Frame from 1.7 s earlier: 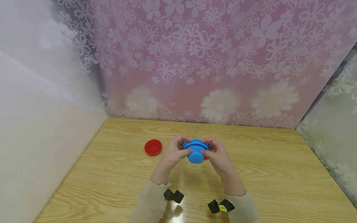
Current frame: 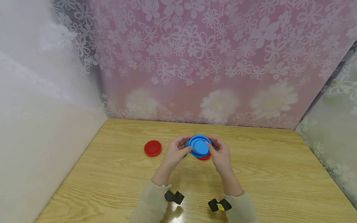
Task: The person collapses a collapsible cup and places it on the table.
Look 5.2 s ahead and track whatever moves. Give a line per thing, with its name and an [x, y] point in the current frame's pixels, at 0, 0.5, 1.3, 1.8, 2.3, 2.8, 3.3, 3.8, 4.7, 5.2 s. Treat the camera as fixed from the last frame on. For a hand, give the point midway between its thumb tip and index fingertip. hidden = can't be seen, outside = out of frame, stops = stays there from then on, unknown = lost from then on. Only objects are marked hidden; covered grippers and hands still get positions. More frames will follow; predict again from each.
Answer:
blue collapsible silicone cup: [199, 146] [198, 146] [197, 143] [198, 145] [197, 144] [196, 140] [196, 139] [196, 140] [198, 141] [199, 146]
left hand: [197, 141] [196, 141] [193, 138] [192, 140] [191, 138] [191, 135] [190, 135] [190, 138] [191, 138] [195, 139]

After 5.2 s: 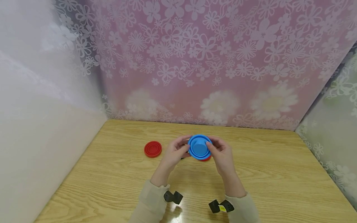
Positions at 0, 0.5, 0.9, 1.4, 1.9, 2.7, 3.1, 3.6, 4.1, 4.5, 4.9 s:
blue collapsible silicone cup: [200, 147] [197, 152] [196, 153] [196, 153] [196, 153] [201, 148] [197, 144] stops
right hand: [210, 140] [205, 142] [204, 144] [202, 145] [204, 143] [212, 139] stops

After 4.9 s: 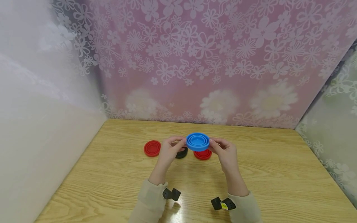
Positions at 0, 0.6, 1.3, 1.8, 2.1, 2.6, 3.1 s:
blue collapsible silicone cup: [197, 142] [198, 142] [199, 142] [206, 143] [214, 144] [224, 148] [228, 151]
left hand: [190, 139] [190, 140] [193, 140] [201, 142] [209, 144] [220, 148] [224, 152]
right hand: [213, 139] [214, 141] [215, 139] [220, 140] [227, 142] [237, 145] [240, 149]

